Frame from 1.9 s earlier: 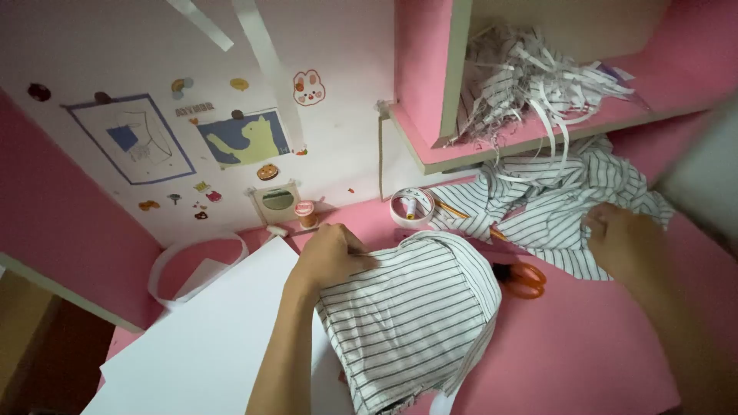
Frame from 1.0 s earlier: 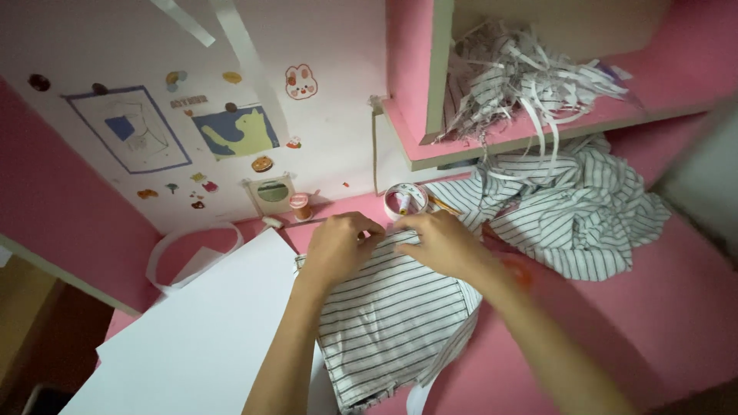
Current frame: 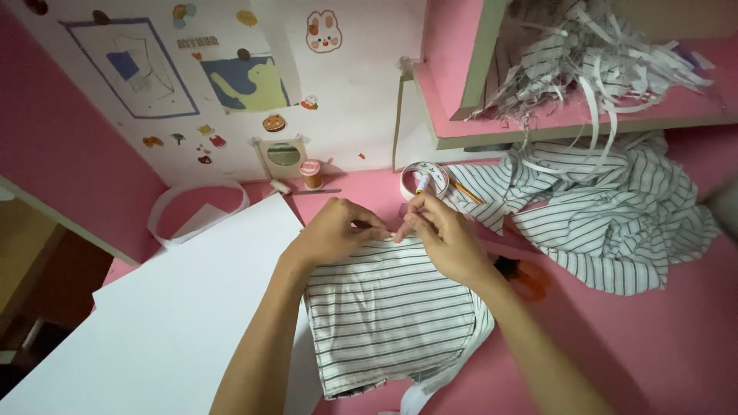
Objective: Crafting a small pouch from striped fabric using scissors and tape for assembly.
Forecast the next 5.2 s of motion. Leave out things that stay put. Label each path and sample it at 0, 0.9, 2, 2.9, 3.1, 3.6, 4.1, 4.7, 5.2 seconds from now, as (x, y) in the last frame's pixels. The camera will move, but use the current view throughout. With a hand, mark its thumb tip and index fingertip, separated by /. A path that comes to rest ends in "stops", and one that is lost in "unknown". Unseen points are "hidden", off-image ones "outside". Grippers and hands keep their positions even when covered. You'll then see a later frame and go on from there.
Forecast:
striped fabric pouch: (394, 311) (393, 311) (383, 313) (327, 348) stops
orange-handled scissors: (510, 269) (510, 269) hidden (513, 275) (507, 270) (516, 269) (522, 247) (352, 258) (352, 250)
thin white thread: (393, 234) (417, 215) (362, 215) (317, 299) (281, 297) hidden hidden (279, 249) (273, 252)
left hand: (385, 236)/(389, 234) (404, 237)/(402, 234) (347, 194)/(352, 204) (278, 290)/(256, 311) (265, 285)/(251, 299) (280, 253)/(272, 231) (285, 248)/(285, 247) (270, 231)/(274, 246) (266, 239)/(266, 252)
right hand: (408, 217)/(406, 221) (434, 197)/(429, 193) (389, 230)/(388, 213) (532, 299)/(525, 284) (519, 300)/(515, 287) (531, 306)/(530, 276) (535, 281)/(530, 245) (364, 298)/(352, 260) (360, 283)/(349, 252)

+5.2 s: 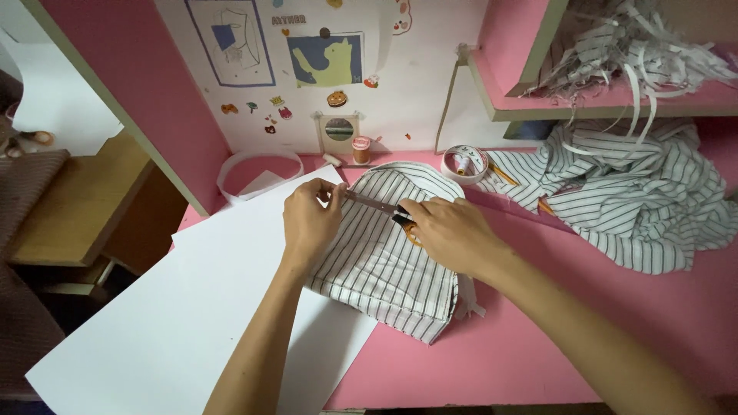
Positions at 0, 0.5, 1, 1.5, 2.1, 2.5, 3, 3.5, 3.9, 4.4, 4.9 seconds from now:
orange-handled scissors: (399, 216) (464, 179) (533, 253) stops
thin white thread: (345, 198) (408, 207) (503, 219) (663, 241) (677, 308) hidden hidden hidden (647, 204) (471, 185) (471, 141)
left hand: (342, 185)/(338, 198) (305, 166)/(313, 180) (464, 194)/(460, 205) (699, 211)/(676, 244) (608, 148)/(602, 170) (619, 140)/(625, 155) outside outside (595, 248)/(604, 266) (463, 194)/(460, 111) (385, 163)/(391, 167)
right hand: (416, 232)/(407, 206) (474, 211)/(469, 175) (538, 262)/(521, 247) (661, 239)/(578, 236) (717, 337)/(685, 332) outside outside/(732, 392) outside (719, 149)/(692, 155) (477, 148)/(473, 161) (515, 125)/(511, 138)

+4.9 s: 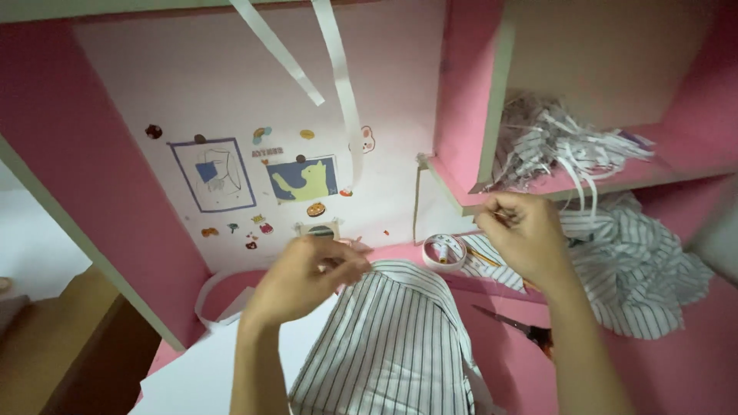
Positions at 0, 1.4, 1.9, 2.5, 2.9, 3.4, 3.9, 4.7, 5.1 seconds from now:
thin white thread: (444, 236) (411, 243) (469, 295) (409, 226) (419, 235) (424, 237) (424, 225) (415, 230) (405, 240)
left hand: (365, 265)/(371, 268) (406, 237)/(423, 216) (416, 248)/(410, 229) (389, 223)/(391, 227) (413, 222)/(416, 221) (427, 242)/(427, 236) (425, 227)/(416, 220) (410, 237)/(417, 227) (391, 247)/(401, 258)
right hand: (482, 217)/(480, 229) (410, 249)/(406, 247) (432, 235)/(425, 235) (451, 218)/(415, 222) (408, 253)/(402, 247) (429, 237)/(421, 239) (429, 228)/(423, 233) (419, 234)/(408, 235) (409, 242)/(405, 246)

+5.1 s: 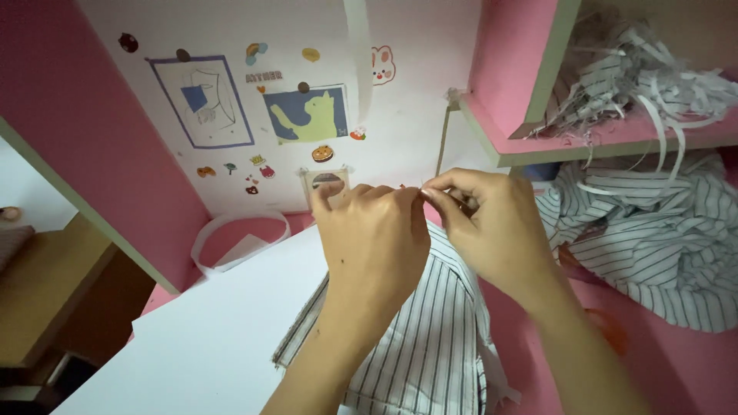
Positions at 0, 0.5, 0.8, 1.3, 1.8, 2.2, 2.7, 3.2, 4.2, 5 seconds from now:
thin white thread: (421, 191) (421, 193) (427, 200) (447, 201) (452, 195) (450, 189) (440, 188) (427, 172) (412, 184) (425, 183)
left hand: (403, 201)/(414, 214) (414, 197)/(414, 223) (397, 175)/(415, 145) (442, 211)/(454, 195) (440, 197)/(443, 197) (439, 194)/(440, 202) (433, 193)/(438, 207) (393, 165)/(412, 161) (365, 175)/(376, 171) (413, 183)/(424, 172)
right hand: (425, 194)/(420, 199) (423, 190)/(424, 205) (429, 198)/(428, 210) (442, 209)/(430, 212) (457, 197)/(443, 203) (455, 184)/(448, 196) (445, 191)/(439, 192) (453, 178)/(439, 185) (447, 184)/(430, 183) (434, 184)/(423, 194)

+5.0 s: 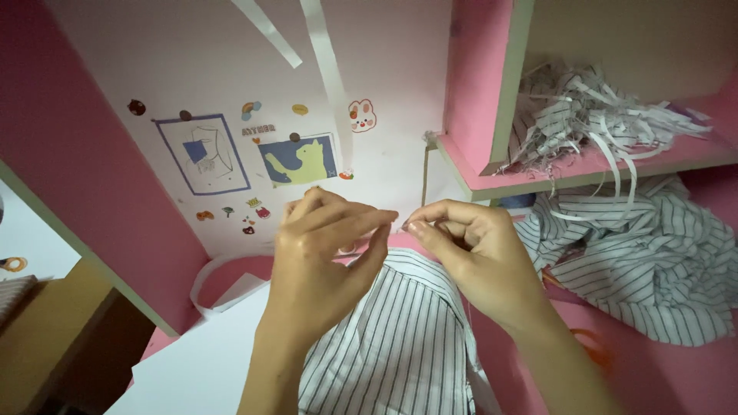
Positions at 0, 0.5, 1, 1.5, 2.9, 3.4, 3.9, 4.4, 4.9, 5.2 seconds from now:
thin white thread: (400, 226) (403, 224) (405, 224) (399, 230) (395, 231) (386, 229) (415, 219) (433, 236) (447, 245) (448, 245)
left hand: (389, 227)/(397, 218) (396, 231)/(399, 227) (399, 226)/(401, 230) (386, 226)/(390, 234) (385, 234)/(391, 228) (375, 223)/(378, 232) (403, 240)/(399, 176) (448, 246)/(454, 257) (466, 264)/(472, 273) (465, 267)/(474, 276)
right hand: (408, 226)/(400, 235) (414, 224)/(403, 228) (413, 225)/(405, 231) (410, 229)/(404, 238) (407, 230)/(397, 237) (407, 233)/(391, 232) (426, 220)/(416, 217) (431, 218)/(421, 219) stops

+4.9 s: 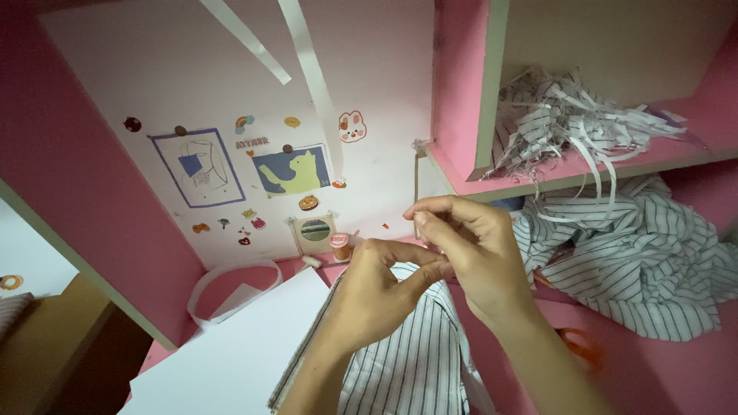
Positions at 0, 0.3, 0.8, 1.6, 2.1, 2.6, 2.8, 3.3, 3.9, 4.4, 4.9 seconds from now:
thin white thread: (432, 244) (434, 244) (393, 234) (400, 234) (418, 233) (418, 231) (415, 229) (405, 221) (398, 227) (404, 214) (397, 235)
left hand: (450, 262)/(457, 271) (450, 264)/(459, 273) (378, 220)/(391, 216) (384, 225)/(401, 199) (434, 243)/(436, 264) (434, 253)/(426, 272) (427, 256)/(416, 271) (414, 249)/(414, 244) (403, 238)/(406, 233) (397, 224)/(395, 226) (399, 224)/(390, 258)
right hand: (420, 216)/(408, 218) (422, 218)/(406, 220) (402, 241)/(392, 246) (407, 235)/(403, 240) (424, 220)/(414, 226) (424, 220)/(414, 230) (420, 222)/(408, 225) (414, 220)/(403, 213) (405, 236)/(397, 227) (428, 207)/(401, 204) (392, 255)/(376, 245)

